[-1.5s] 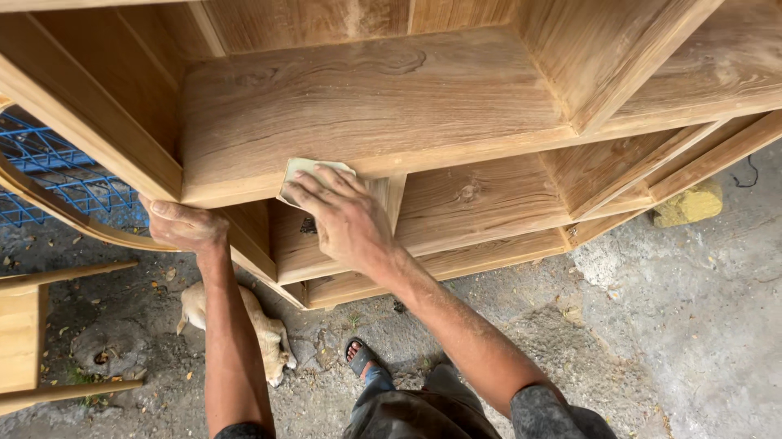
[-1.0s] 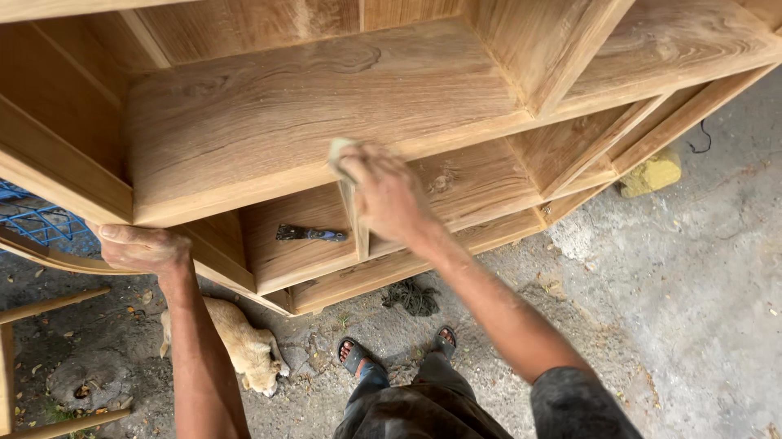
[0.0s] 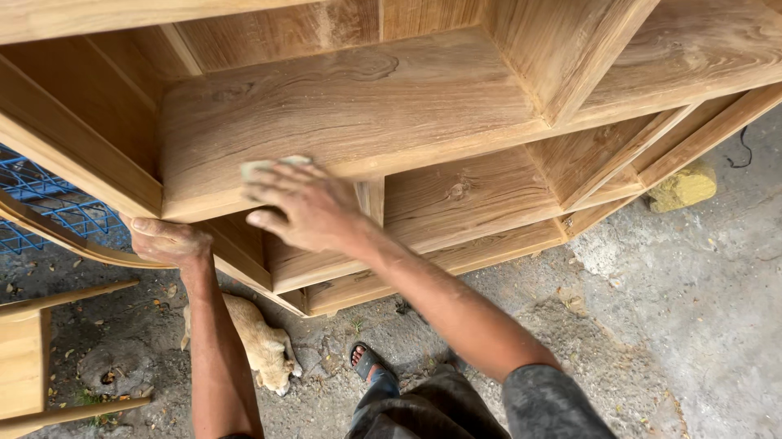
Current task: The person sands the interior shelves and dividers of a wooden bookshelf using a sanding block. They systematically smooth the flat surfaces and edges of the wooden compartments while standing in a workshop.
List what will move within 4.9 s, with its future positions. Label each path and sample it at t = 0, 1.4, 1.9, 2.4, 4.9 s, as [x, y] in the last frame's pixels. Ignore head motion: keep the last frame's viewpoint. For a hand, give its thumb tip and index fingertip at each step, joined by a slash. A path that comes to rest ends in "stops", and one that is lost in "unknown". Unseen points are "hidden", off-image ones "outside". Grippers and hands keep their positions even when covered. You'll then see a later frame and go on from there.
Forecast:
folded pale sandpaper pad: [271, 172] [298, 111] [320, 88] [384, 70] [435, 49]
left hand: [135, 231]/[147, 213] [300, 113]/[322, 100] [368, 107]/[356, 88] [406, 99]/[407, 83] [417, 52]/[432, 43]
right hand: [266, 221]/[261, 186] [613, 81]/[606, 84] [605, 80]/[601, 78] stops

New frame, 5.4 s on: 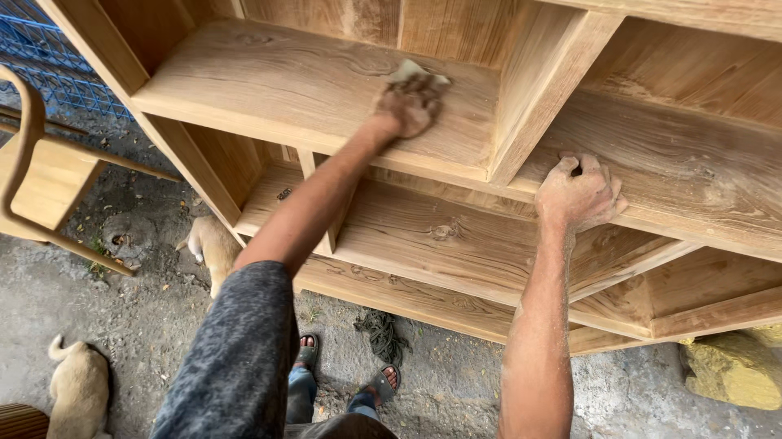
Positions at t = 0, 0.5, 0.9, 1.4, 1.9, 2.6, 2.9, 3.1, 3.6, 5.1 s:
folded pale sandpaper pad: [415, 77] [385, 108] [375, 120] [321, 123] [393, 147] [506, 118] [508, 97] hidden hidden [497, 121]
left hand: [441, 109]/[447, 99] [402, 148]/[410, 120] [393, 157]/[391, 122] [351, 154]/[346, 112] [408, 180]/[411, 139] [496, 112]/[510, 119] [526, 78]/[543, 74] [563, 16]/[559, 36] outside [507, 149]/[522, 118]
right hand: [575, 166]/[566, 163] [565, 165]/[557, 158] [556, 159]/[550, 152] [562, 162]/[553, 156] [567, 169]/[556, 159] [562, 167]/[560, 160] [563, 167]/[561, 160] [561, 172]/[557, 165] [565, 170]/[558, 162] [566, 167]/[553, 161]

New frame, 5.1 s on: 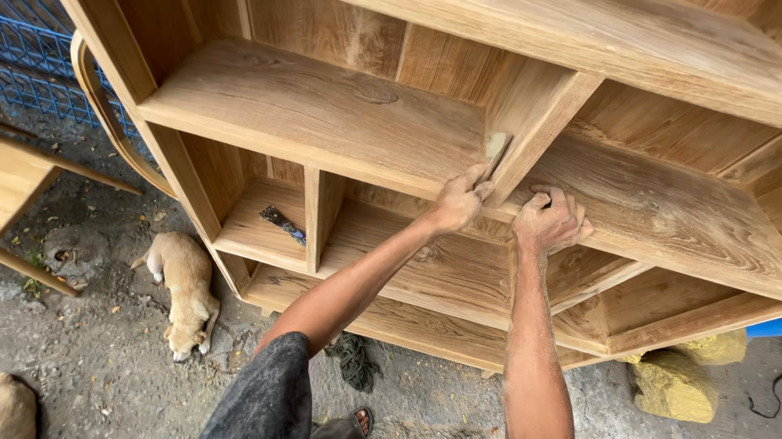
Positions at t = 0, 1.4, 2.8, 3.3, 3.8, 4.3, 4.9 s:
folded pale sandpaper pad: [495, 151] [491, 179] [423, 180] [324, 157] [251, 127] [164, 87] [293, 141]
left hand: [503, 176]/[515, 150] [503, 210]/[507, 174] [431, 219]/[448, 193] [353, 183]/[354, 154] [287, 146]/[283, 115] [201, 111]/[175, 63] [326, 164]/[334, 142]

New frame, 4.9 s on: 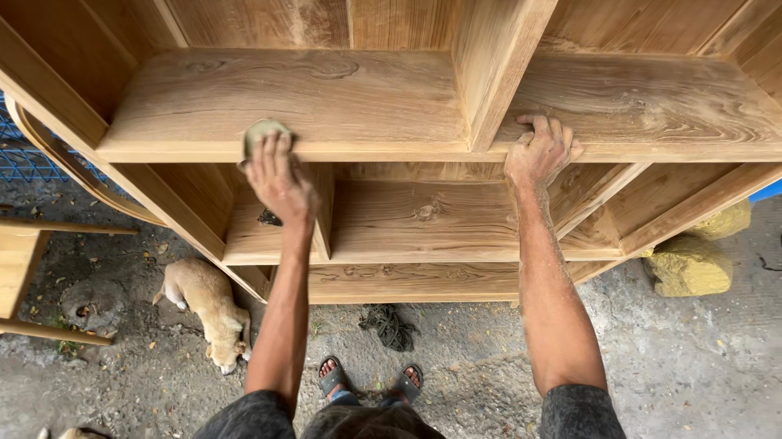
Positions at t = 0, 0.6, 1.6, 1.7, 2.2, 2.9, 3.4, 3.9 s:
folded pale sandpaper pad: [265, 139] [511, 170] outside outside outside outside hidden hidden
left hand: [304, 153]/[305, 128] [486, 105]/[495, 70] outside outside outside outside outside outside
right hand: [528, 132]/[517, 118] [507, 185]/[519, 181] outside outside outside outside unknown

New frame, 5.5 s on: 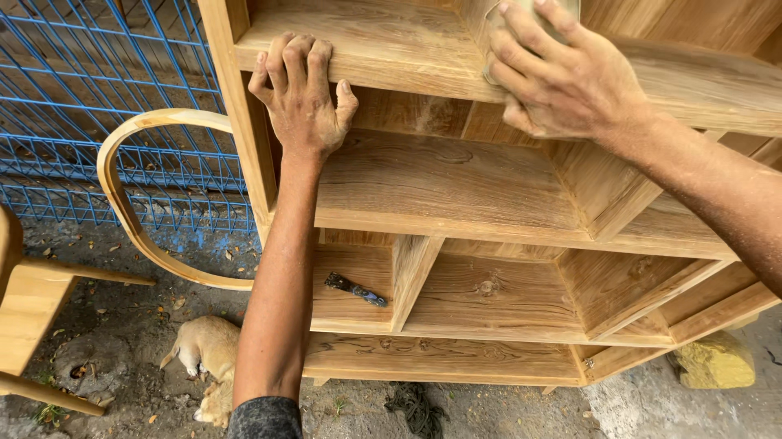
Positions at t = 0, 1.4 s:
folded pale sandpaper pad: [519, 37] [506, 99]
left hand: [351, 83]/[332, 49] [365, 76]/[350, 43]
right hand: [506, 87]/[518, 48] [505, 122]/[503, 93]

